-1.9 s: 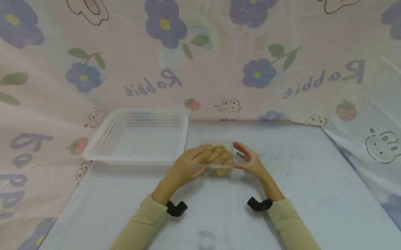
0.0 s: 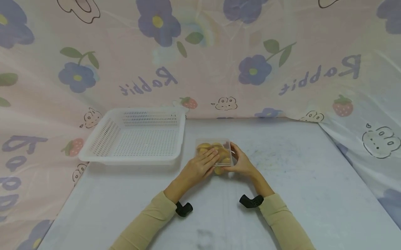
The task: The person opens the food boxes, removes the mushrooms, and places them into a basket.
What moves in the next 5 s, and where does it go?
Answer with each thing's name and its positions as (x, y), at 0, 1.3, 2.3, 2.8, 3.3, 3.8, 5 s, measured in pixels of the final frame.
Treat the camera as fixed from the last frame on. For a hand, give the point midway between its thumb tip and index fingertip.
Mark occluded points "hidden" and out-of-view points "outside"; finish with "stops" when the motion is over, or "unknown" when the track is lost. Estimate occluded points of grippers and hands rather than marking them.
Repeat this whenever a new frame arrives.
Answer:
left hand: (218, 162) (219, 159) (218, 156) (213, 164) (210, 157) (210, 144) (210, 119)
right hand: (226, 155) (226, 156) (229, 155) (231, 154) (233, 151) (232, 146) (230, 145)

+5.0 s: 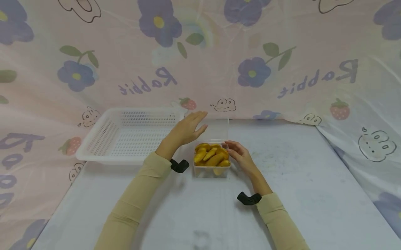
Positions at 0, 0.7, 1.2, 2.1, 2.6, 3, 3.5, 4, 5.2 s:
yellow mushroom with brown cap: (200, 154) (200, 154) (200, 154) (200, 154) (201, 155) (201, 151) (202, 144) (184, 136) (152, 133)
left hand: (208, 120) (209, 119) (209, 129) (206, 154) (205, 159) (202, 156) (200, 148) (179, 139) (160, 138)

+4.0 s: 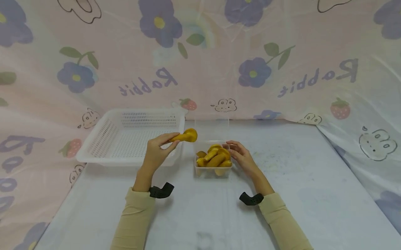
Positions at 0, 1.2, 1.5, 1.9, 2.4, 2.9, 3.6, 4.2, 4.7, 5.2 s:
yellow mushroom with brown cap: (185, 136) (153, 133) (155, 140) stops
left hand: (180, 140) (160, 139) (166, 139) (177, 142) (194, 146) (208, 155) (210, 158) stops

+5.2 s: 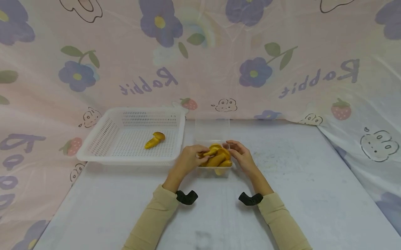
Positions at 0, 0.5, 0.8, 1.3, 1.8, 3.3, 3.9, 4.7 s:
yellow mushroom with brown cap: (212, 151) (211, 148) (210, 145) (199, 139) (183, 132) (159, 148) stops
left hand: (211, 155) (208, 151) (206, 148) (194, 142) (177, 138) (164, 136) (177, 138) (203, 146)

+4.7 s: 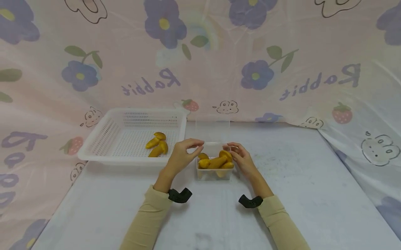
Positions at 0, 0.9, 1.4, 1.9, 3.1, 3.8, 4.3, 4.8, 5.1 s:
yellow mushroom with brown cap: (219, 161) (220, 160) (220, 160) (220, 161) (207, 142) (191, 129) (180, 122) (174, 119) (172, 120)
left hand: (204, 147) (221, 161) (222, 163) (223, 163) (206, 143) (190, 130) (179, 121) (173, 118) (170, 119)

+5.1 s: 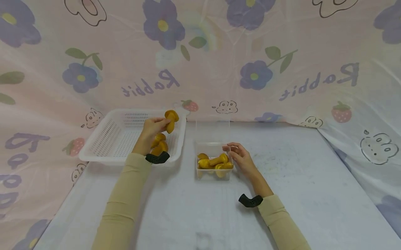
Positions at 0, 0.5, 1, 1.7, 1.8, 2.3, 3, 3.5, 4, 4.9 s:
yellow mushroom with brown cap: (171, 121) (173, 132) (174, 138) stops
left hand: (169, 120) (170, 126) (170, 125) (178, 123) (181, 125) (200, 140) (222, 160) (231, 165) (233, 168) (224, 155)

